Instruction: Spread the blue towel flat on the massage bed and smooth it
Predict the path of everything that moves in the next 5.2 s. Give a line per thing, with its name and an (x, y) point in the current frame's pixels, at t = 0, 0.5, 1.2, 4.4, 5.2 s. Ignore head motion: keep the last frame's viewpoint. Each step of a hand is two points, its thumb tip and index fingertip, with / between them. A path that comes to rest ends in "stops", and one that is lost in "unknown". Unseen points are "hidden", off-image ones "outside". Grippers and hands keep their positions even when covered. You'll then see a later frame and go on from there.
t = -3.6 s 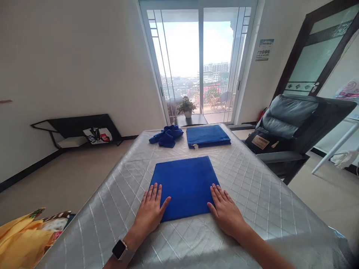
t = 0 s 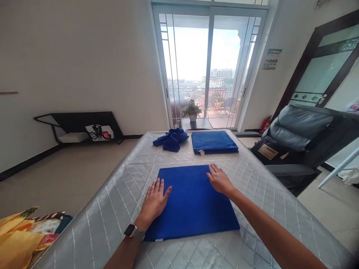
right hand: (208, 174)/(210, 166) (209, 173)/(210, 165) (209, 173)/(211, 165) (241, 179)/(242, 146) (212, 175)/(211, 165)

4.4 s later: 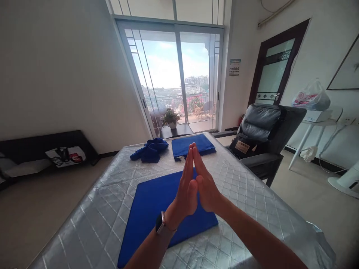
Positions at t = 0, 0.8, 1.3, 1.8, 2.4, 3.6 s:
left hand: (192, 182)/(192, 159) (190, 180)/(189, 174) (189, 178)/(188, 172) (186, 179)/(182, 172) (153, 187)/(145, 182) (166, 191)/(161, 183)
right hand: (195, 178)/(194, 149) (191, 178)/(190, 169) (190, 178)/(190, 170) (189, 177)/(190, 170) (188, 177)/(190, 169) (188, 184)/(191, 174)

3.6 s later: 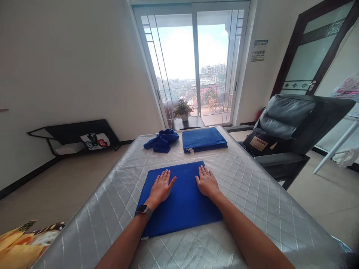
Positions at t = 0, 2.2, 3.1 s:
left hand: (174, 181)/(171, 172) (153, 208)/(155, 195) (167, 221)/(167, 201)
right hand: (196, 176)/(200, 168) (197, 215)/(199, 197) (199, 218)/(202, 199)

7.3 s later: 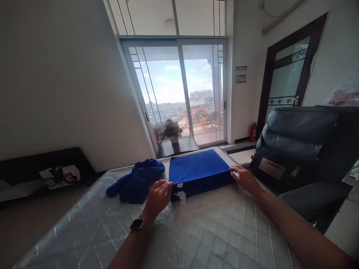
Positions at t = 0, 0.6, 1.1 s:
left hand: (172, 185)/(175, 184) (173, 193)/(176, 192) (161, 184)/(161, 179)
right hand: (231, 171)/(227, 170) (231, 175)/(229, 173) (220, 181)/(216, 171)

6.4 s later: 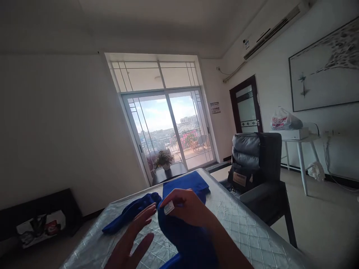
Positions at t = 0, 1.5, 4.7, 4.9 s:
blue towel with white tag: (188, 238) outside outside outside
left hand: (149, 231)/(152, 213) (131, 234)/(131, 240) unknown
right hand: (165, 214)/(161, 208) (139, 233)/(134, 232) outside (246, 262)/(243, 265)

